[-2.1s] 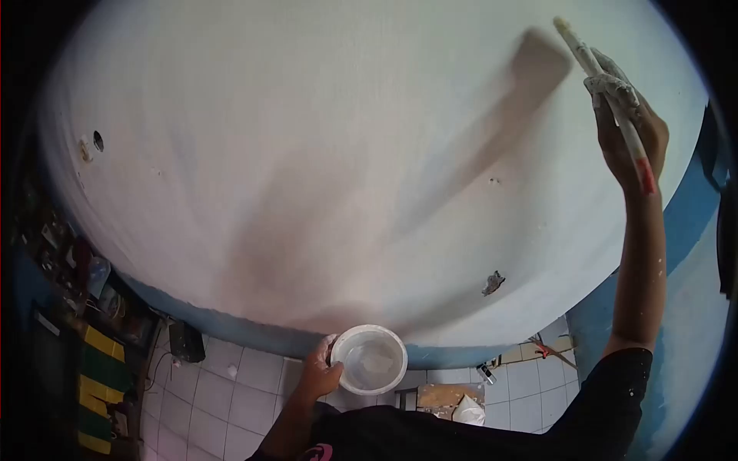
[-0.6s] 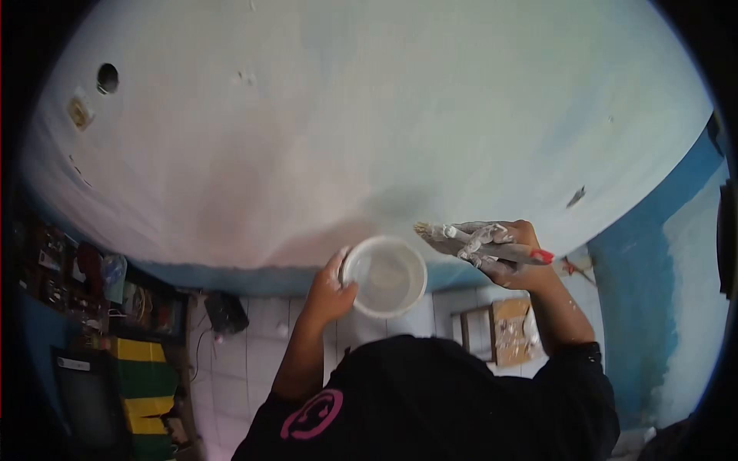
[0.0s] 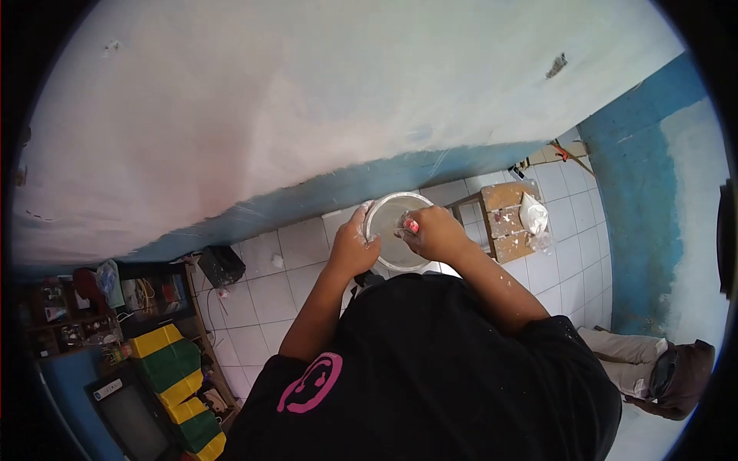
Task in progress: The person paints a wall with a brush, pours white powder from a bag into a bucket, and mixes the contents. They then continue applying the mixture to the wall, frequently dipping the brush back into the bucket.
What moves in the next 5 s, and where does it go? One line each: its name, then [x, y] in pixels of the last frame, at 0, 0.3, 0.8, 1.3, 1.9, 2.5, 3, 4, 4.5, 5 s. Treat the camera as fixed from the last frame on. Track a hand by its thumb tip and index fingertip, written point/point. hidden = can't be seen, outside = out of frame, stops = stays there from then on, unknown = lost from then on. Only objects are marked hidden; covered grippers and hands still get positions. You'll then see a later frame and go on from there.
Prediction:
white plastic paint bucket: [395, 233] [446, 243] [482, 255] [501, 244] [498, 247] [504, 240] [504, 239] [509, 234] stops
paintbrush with red-tipped handle: [409, 226] [459, 246] [508, 247] [515, 234] [509, 235] [518, 231] [511, 240] [509, 244] stops
plastic bag of white powder: [534, 217] [534, 217] [534, 217] [534, 217] [528, 220] [525, 221] [528, 220] [545, 228] [584, 243] [548, 260]
left hand: [376, 236]/[370, 203] [444, 246]/[440, 215] [488, 253]/[484, 227] [505, 237]/[502, 217] [512, 243]/[501, 230] [531, 231]/[529, 218] [525, 245]/[525, 239] [546, 242]/[543, 221] [586, 248]/[584, 233] [551, 254]/[553, 257]
right hand: [405, 233]/[407, 227] [469, 252]/[466, 243] [524, 255]/[524, 242] [551, 231]/[552, 220] [535, 230]/[538, 224] [532, 238]/[532, 240] [533, 233]/[532, 237] [554, 232]/[552, 237] [593, 216]/[589, 214] [538, 225]/[534, 232]

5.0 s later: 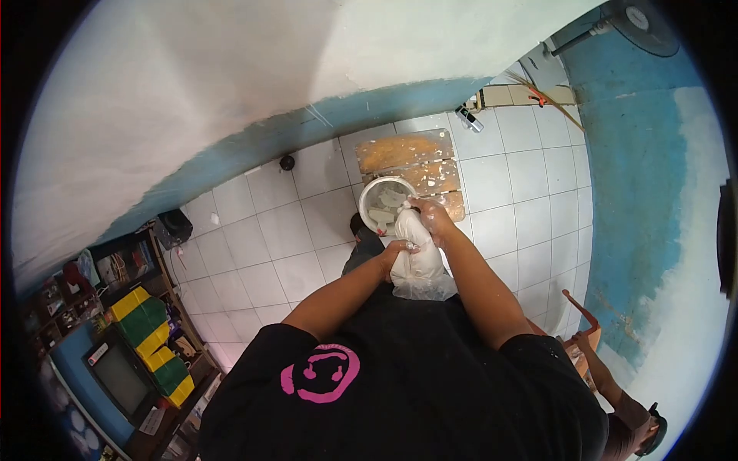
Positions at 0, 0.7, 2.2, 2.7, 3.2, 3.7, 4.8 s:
right hand: [410, 199]/[404, 208] [395, 213]/[392, 210] [400, 214]/[409, 214] [403, 215]/[410, 216] [402, 213]/[409, 213] [403, 214]/[404, 214] [400, 205]/[400, 210]

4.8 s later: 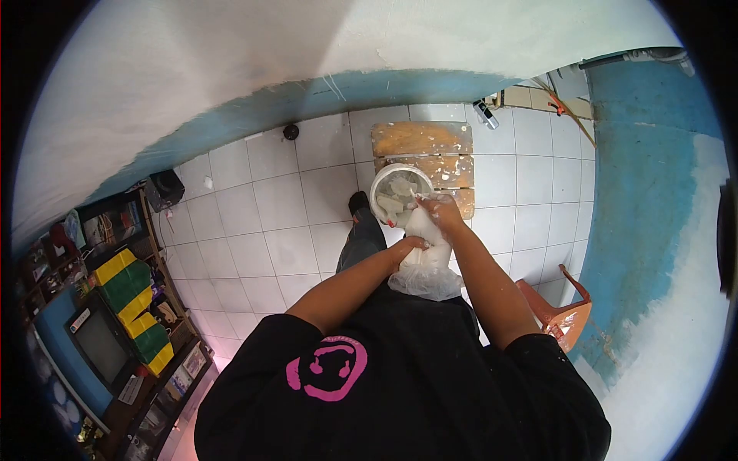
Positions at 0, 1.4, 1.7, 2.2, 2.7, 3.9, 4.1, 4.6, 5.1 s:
white plastic paint bucket: [400, 194] [400, 194] [400, 194] [400, 194] [400, 194] [400, 194] [400, 194] [402, 196] [401, 209]
plastic bag of white powder: [426, 251] [423, 253] [424, 253] [426, 252] [426, 253] [479, 235] [490, 213] [453, 164] [406, 155]
left hand: [425, 244]/[436, 249] [429, 251]/[439, 254] [432, 255]/[439, 256] [433, 256]/[440, 252] [431, 253]/[440, 250] [453, 258]/[455, 238] [414, 252]/[422, 248] [380, 195]/[376, 190] [378, 220]/[379, 201]
right hand: [418, 198]/[416, 203] [416, 204]/[412, 196] [414, 204]/[414, 204] [413, 200]/[414, 204] [409, 200]/[413, 204] [478, 209]/[475, 209] [487, 176]/[480, 174] [437, 134]/[433, 133] [387, 135]/[385, 137]

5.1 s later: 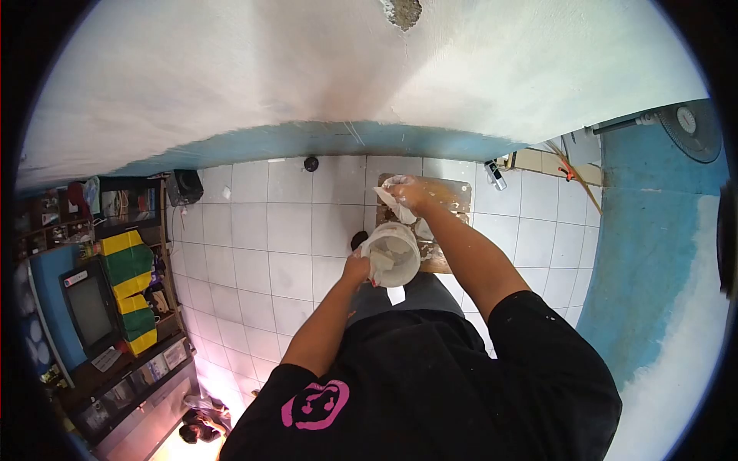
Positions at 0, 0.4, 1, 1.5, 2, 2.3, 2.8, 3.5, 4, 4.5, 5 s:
white plastic paint bucket: [391, 255] [389, 274] [389, 273] [392, 274] [395, 276] [395, 278] [394, 281] [396, 283] [379, 281] [387, 291] [423, 345]
paintbrush with red-tipped handle: [379, 266] [377, 284] [377, 283] [380, 283] [383, 286] [382, 288] [380, 291] [387, 294] [365, 290] [364, 297] [387, 346]
left hand: [367, 261]/[371, 244] [365, 280]/[369, 262] [365, 282]/[369, 264] [368, 282]/[371, 262] [368, 285]/[373, 264] [369, 286]/[374, 267] [368, 287]/[375, 269] [374, 296]/[377, 275] [351, 286]/[357, 268] [346, 293]/[350, 271] [338, 364]/[363, 321]
right hand: [385, 187]/[384, 189] [403, 176]/[404, 179] [402, 175]/[400, 182] [393, 186]/[394, 190] [385, 195]/[388, 197] [384, 199]/[383, 200] [389, 195]/[396, 193] [416, 211]/[421, 202] [409, 269]/[415, 249] [412, 315]/[421, 295] [467, 404]/[472, 365]

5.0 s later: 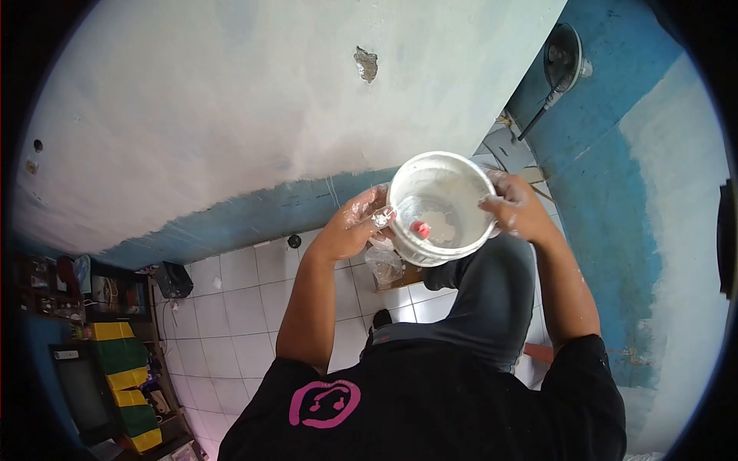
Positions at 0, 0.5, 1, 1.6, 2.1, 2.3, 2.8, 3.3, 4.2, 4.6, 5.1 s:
white plastic paint bucket: [441, 209] [452, 135] [496, 92] hidden hidden hidden hidden hidden hidden hidden hidden
paintbrush with red-tipped handle: [419, 227] [443, 154] [492, 109] hidden hidden hidden hidden hidden hidden hidden hidden
left hand: [394, 211]/[398, 191] [396, 136]/[402, 137] [469, 88]/[466, 80] unknown
right hand: [486, 201]/[473, 189] [493, 131]/[481, 123] [527, 91]/[519, 86] unknown

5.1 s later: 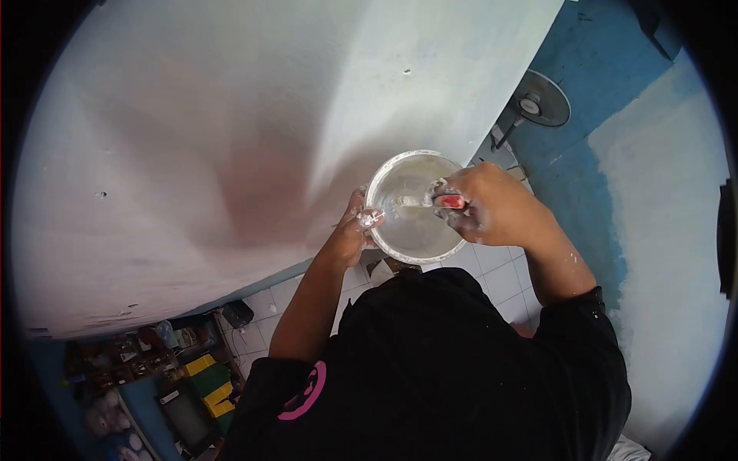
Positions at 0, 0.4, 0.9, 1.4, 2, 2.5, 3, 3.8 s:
white plastic paint bucket: [419, 207] [436, 209] [427, 208] [444, 188] [462, 176] [461, 181] [476, 169] [448, 186]
paintbrush with red-tipped handle: [429, 202] [427, 209] [423, 213] [503, 166] [557, 147] [579, 149] hidden hidden
left hand: [381, 214]/[375, 189] [401, 214]/[395, 190] [394, 210]/[382, 186] [411, 182]/[398, 170] [424, 175]/[417, 164] [413, 180]/[415, 170] [416, 171]/[419, 154] [402, 189]/[398, 171]
right hand: [459, 220]/[457, 205] [451, 224]/[443, 210] [452, 231]/[439, 211] [537, 178]/[531, 173] [594, 157]/[581, 145] [601, 173]/[603, 150] unknown

